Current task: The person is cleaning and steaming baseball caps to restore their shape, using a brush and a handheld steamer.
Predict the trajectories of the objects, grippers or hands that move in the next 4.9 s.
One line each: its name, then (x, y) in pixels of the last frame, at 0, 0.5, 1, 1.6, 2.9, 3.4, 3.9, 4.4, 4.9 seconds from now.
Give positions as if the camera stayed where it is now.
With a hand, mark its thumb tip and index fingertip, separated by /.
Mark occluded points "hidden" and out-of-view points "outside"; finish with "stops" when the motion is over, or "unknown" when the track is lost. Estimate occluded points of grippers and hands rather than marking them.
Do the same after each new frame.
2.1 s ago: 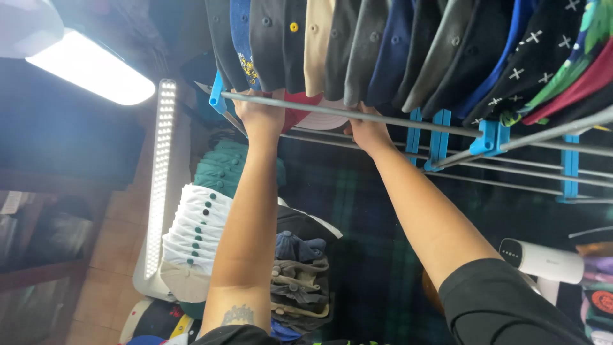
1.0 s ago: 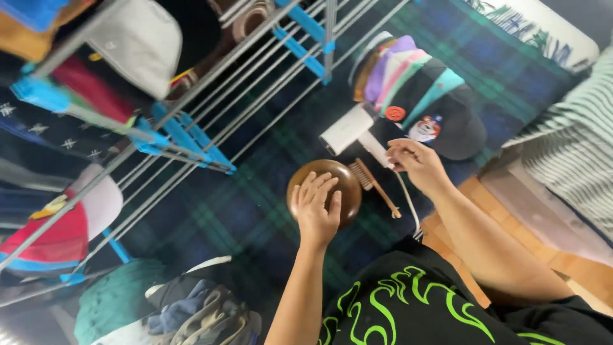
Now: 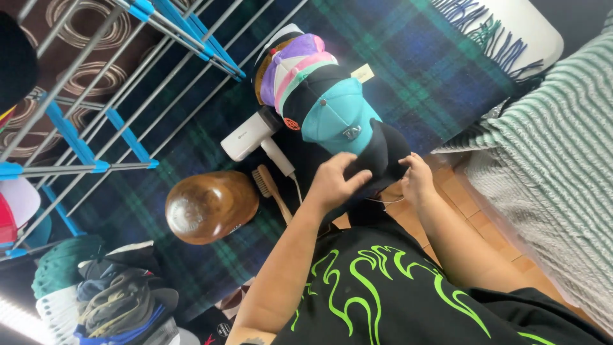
black cap with tiger patch: (381, 158) (323, 192) (282, 243) (217, 316) (125, 267) (139, 231) (119, 224) (133, 218) (175, 214)
left hand: (370, 174)/(359, 160) (277, 199)/(300, 195) (250, 235)/(266, 232) (207, 292)/(214, 279) (87, 263)/(81, 241) (61, 238)/(76, 228) (43, 263)/(69, 223) (110, 250)/(116, 234) (143, 213)/(157, 203)
right hand: (400, 161)/(403, 152) (354, 187)/(350, 178) (312, 226)/(307, 221) (255, 283)/(252, 284) (238, 209)/(225, 218) (254, 170)/(256, 195) (258, 151)/(242, 168) (236, 199)/(225, 179) (229, 202)/(231, 191)

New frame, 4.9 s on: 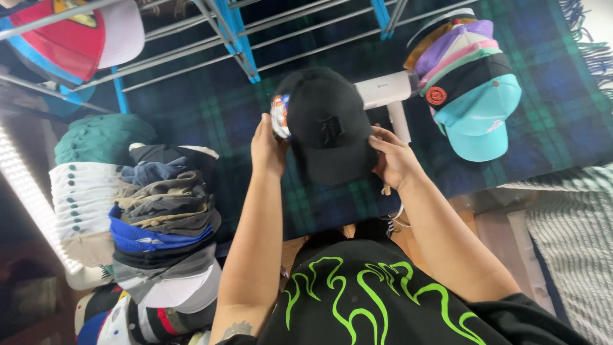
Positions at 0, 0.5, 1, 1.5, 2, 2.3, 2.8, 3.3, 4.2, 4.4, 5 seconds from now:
black cap with tiger patch: (324, 123) (334, 139) (332, 150) (332, 148) (335, 143) (342, 143) (338, 145) stops
left hand: (265, 113)/(268, 114) (309, 169)/(286, 145) (309, 181)/(291, 159) (315, 184)/(295, 161) (323, 125)/(306, 111) (333, 128)/(314, 112) (320, 109)/(321, 99) (320, 100)/(315, 98) (304, 120)/(299, 117) (303, 120)/(299, 118) (305, 147)/(290, 134)
right hand: (371, 138)/(372, 129) (373, 163)/(377, 143) (369, 172)/(374, 151) (367, 173)/(374, 150) (339, 134)/(353, 109) (355, 133)/(356, 108) (337, 117)/(337, 98) (333, 121)/(338, 95) (338, 118)/(345, 99) (341, 114)/(345, 100) (354, 138)/(370, 117)

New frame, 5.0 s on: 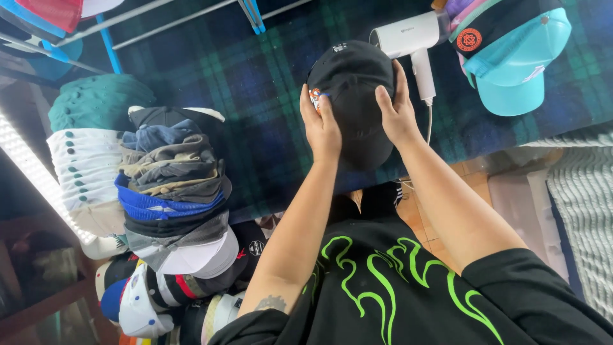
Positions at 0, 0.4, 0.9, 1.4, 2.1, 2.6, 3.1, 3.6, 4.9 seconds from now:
black cap with tiger patch: (354, 101) (351, 103) (353, 102) (349, 104) (371, 90) (375, 88) (372, 93) (371, 99) (360, 99)
wooden brush: (417, 102) (417, 102) (417, 102) (417, 102) (430, 52) (443, 34) (448, 21) (393, 68) (324, 61)
left hand: (321, 100)/(304, 87) (340, 153)/(314, 130) (345, 152)/(321, 138) (341, 153)/(327, 148) (358, 85)/(349, 70) (354, 94)/(344, 76) (359, 100)/(343, 87) (383, 102)/(345, 99) (367, 143)/(319, 137)
right hand: (378, 88)/(396, 62) (387, 131)/(397, 106) (389, 130)/(397, 106) (406, 117)/(423, 88) (417, 96)/(413, 69) (431, 63)/(421, 49) (439, 52)/(433, 32) (403, 68)/(383, 66) (356, 17)/(330, 28)

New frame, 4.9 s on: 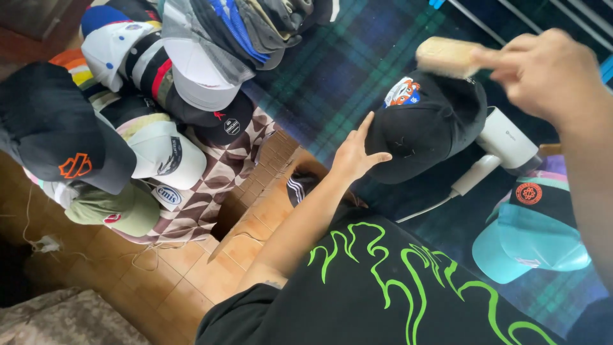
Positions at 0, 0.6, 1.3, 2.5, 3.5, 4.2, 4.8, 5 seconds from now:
black cap with tiger patch: (426, 125) (425, 122) (426, 124) (423, 126) (419, 129) (398, 145) (421, 122) (421, 122)
wooden brush: (457, 58) (504, 66) (478, 137) (466, 151) (456, 95) (364, 99) (497, 84) (504, 114)
left hand: (390, 156)/(371, 112) (387, 154)/(365, 116) (390, 157)/(369, 114) (390, 159)/(368, 121) (373, 156)/(364, 127) (354, 150)/(354, 136) (346, 153)/(350, 139) (350, 154)/(355, 139)
right hand: (502, 72)/(480, 55) (533, 81)/(526, 60) (478, 164)/(487, 149) (448, 181)/(480, 163) (500, 127)/(477, 99) (383, 101)/(384, 91) (525, 83)/(509, 78) (530, 137)/(526, 116)

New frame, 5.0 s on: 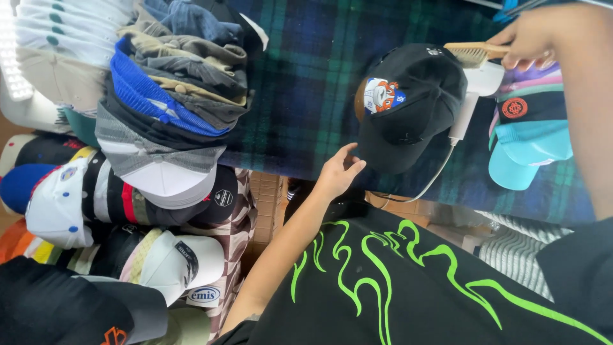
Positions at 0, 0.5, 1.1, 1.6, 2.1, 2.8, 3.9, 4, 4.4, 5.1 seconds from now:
black cap with tiger patch: (412, 103) (410, 107) (410, 104) (406, 106) (396, 105) (400, 105) (409, 109) stops
wooden brush: (473, 53) (437, 151) (436, 155) (440, 120) (447, 121) (399, 167) (426, 150) (463, 123) (452, 120) (381, 182)
left hand: (364, 164)/(356, 146) (373, 139)/(366, 146) (371, 137)/(377, 147) (368, 144)/(377, 150) (363, 152)/(367, 155) (368, 151)/(374, 155) (362, 153)/(363, 154) (364, 153)/(363, 154) (366, 156)/(356, 155) (349, 146)/(362, 148)
right hand: (510, 63)/(492, 44) (428, 179)/(445, 163) (446, 178)/(450, 159) (447, 149)/(454, 127) (455, 149)/(461, 131) (427, 165)/(423, 160) (437, 171)/(435, 162) (462, 150)/(467, 137) (453, 144)/(458, 135) (410, 194)/(404, 179)

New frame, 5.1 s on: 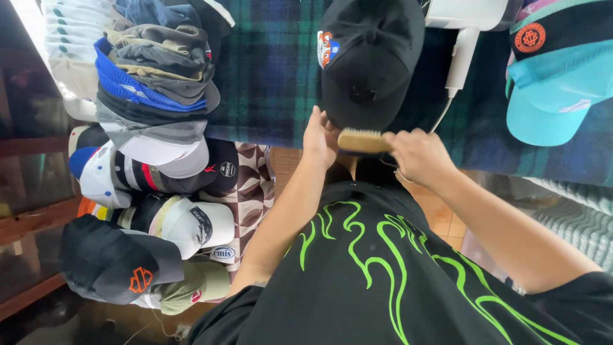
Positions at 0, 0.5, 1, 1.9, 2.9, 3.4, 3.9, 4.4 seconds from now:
wooden brush: (366, 143) (346, 112) (345, 125) (431, 62) (454, 60) (436, 79) (410, 77) (410, 77)
white handheld steamer: (467, 16) (467, 16) (467, 16) (467, 16) (467, 16) (467, 16) (467, 11) (483, 5)
left hand: (316, 106)/(333, 107) (299, 107)/(333, 104) (282, 108)/(323, 106) (329, 115)/(327, 110) (325, 109)/(322, 106) (321, 95)/(320, 85) (368, 107)/(315, 91) (375, 105)/(322, 89)
right hand: (394, 154)/(388, 137) (368, 132)/(368, 117) (364, 145)/(368, 134) (429, 95)/(443, 77) (461, 88)/(459, 84) (429, 117)/(448, 89) (445, 74)/(476, 50) (468, 76)/(477, 57)

